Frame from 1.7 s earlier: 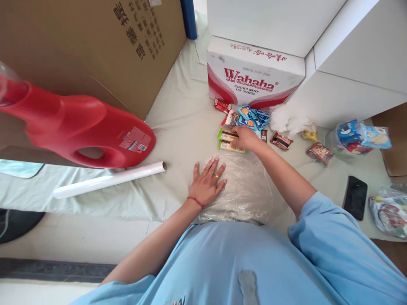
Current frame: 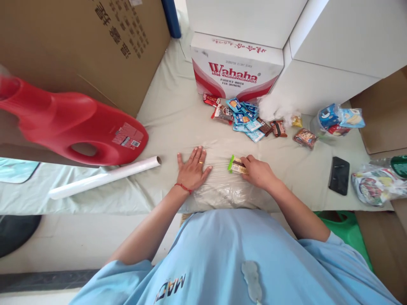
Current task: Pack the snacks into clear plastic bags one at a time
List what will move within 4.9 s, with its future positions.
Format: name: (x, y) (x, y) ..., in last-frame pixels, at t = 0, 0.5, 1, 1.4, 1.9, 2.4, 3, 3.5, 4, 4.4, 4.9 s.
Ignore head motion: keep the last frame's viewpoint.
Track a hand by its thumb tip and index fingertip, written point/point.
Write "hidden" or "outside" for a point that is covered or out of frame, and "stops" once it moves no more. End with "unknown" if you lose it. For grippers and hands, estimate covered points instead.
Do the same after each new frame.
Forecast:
green and yellow snack bars: (238, 165) (222, 167) (224, 165) (226, 168) (231, 167) (231, 167) (233, 166) (226, 164) (226, 167) (229, 168) (234, 164)
clear plastic wrap sheet: (228, 176) (228, 176) (228, 176) (228, 176) (229, 173) (229, 164) (230, 160) (228, 164) (229, 166) (233, 166) (240, 164)
right hand: (244, 173)/(242, 162) (228, 175)/(225, 162) (233, 169)/(226, 161) (235, 175)/(229, 161) (255, 199)/(251, 198) (253, 157)/(252, 160) (231, 146)/(229, 134) (234, 171)/(225, 168) (232, 175)/(223, 172) (236, 178)/(226, 175) (254, 166)/(252, 159)

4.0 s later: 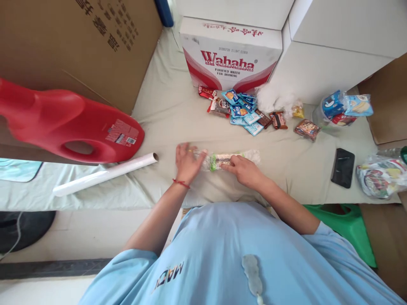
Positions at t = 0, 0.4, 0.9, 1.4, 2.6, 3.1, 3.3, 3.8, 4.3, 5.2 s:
green and yellow snack bars: (223, 162) (225, 163) (230, 159) (230, 159) (225, 159) (242, 168) (301, 155) (307, 146) stops
clear plastic wrap sheet: (226, 161) (228, 161) (235, 159) (234, 159) (225, 159) (243, 168) (301, 155) (307, 146) stops
left hand: (204, 153)/(201, 153) (208, 162)/(201, 165) (231, 172)/(233, 158) (226, 169)/(234, 160) (212, 170)/(207, 160) (232, 170)/(230, 164) (206, 166)/(206, 163) (183, 178)/(182, 173) (183, 182)/(185, 181) (223, 168)/(221, 169)
right hand: (230, 169)/(220, 166) (233, 173)/(223, 170) (252, 160)/(250, 153) (250, 155)/(255, 157) (226, 159)/(225, 162) (247, 169)/(245, 165) (301, 154)/(304, 161) (316, 139)/(321, 135) unknown

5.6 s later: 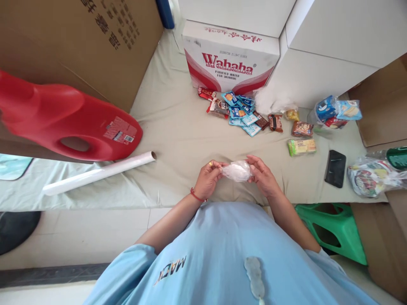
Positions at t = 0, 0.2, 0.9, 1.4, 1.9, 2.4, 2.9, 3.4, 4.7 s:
clear plastic wrap sheet: (236, 171) (234, 170) (226, 164) (227, 174) (239, 164) (245, 165) (242, 173) (237, 162) (239, 164)
left hand: (224, 169)/(219, 170) (219, 168)/(215, 167) (213, 155)/(213, 162) (212, 159)/(211, 169) (216, 160)/(214, 164) (235, 172)/(233, 168) (224, 164)/(225, 167) (223, 168)/(216, 166) (228, 172)/(222, 170)
right hand: (249, 167)/(246, 161) (246, 168)/(245, 171) (248, 169)/(246, 172) (246, 165)/(245, 166) (259, 162)/(258, 162) (256, 166)/(255, 166) (272, 190)/(267, 190) (254, 162)/(255, 153) (262, 147)/(261, 144)

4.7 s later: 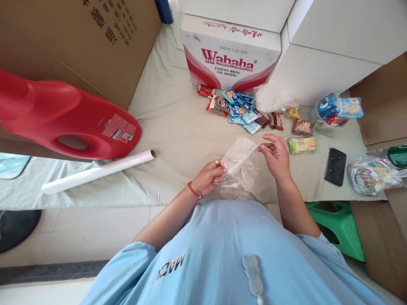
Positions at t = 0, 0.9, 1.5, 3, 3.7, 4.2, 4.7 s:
clear plastic wrap sheet: (240, 163) (230, 159) (227, 154) (235, 163) (232, 163) (231, 164) (229, 167)
brown and orange snack packet: (275, 121) (275, 121) (275, 121) (275, 121) (275, 120) (247, 148) (228, 156)
left hand: (229, 171)/(222, 169) (191, 141)/(194, 149) (207, 155)/(205, 158) (217, 166)/(216, 149) unknown
right hand: (263, 145)/(262, 143) (265, 154)/(266, 156) (250, 145)/(252, 145) (285, 117)/(297, 115) (271, 127)/(276, 117) (252, 142)/(248, 145) (238, 161)/(228, 150)

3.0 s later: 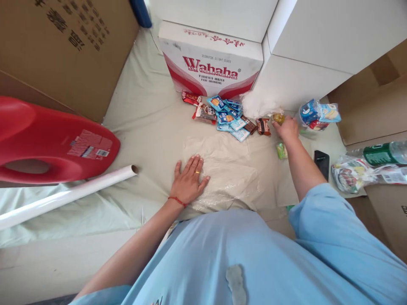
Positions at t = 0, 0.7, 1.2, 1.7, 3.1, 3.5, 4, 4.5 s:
clear plastic wrap sheet: (226, 171) (223, 172) (222, 173) (220, 177) stops
brown and orange snack packet: (263, 126) (262, 126) (236, 157) (218, 166) stops
right hand: (272, 122)/(283, 119) (260, 132)/(263, 123) (241, 151)/(238, 153) (228, 170)/(217, 159) (224, 171)/(215, 161) (219, 171)/(209, 164) (215, 121)/(210, 112) (190, 100)/(189, 96)

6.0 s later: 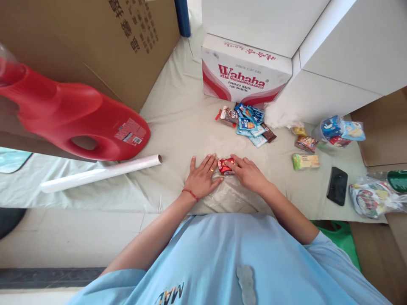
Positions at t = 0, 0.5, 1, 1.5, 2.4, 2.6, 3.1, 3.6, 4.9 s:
clear plastic wrap sheet: (233, 181) (233, 181) (233, 181) (233, 181) (233, 181) (232, 176) (234, 167) stops
red snack packet: (226, 166) (230, 168) (229, 167) (233, 169) (237, 169) stops
left hand: (222, 178)/(220, 159) (222, 178)/(220, 159) (222, 178)/(220, 158) (221, 178)/(220, 159) (200, 180)/(216, 173) (200, 183)/(213, 175) (208, 179)/(215, 170) (201, 177)/(216, 165) (214, 174)/(217, 175)
right hand: (235, 172)/(226, 162) (236, 177)/(233, 164) (232, 172)/(225, 161) (236, 176)/(229, 162) (247, 202)/(244, 183) (252, 203)/(247, 198) (251, 166)/(249, 167) (248, 168)/(250, 170) (249, 163)/(249, 164)

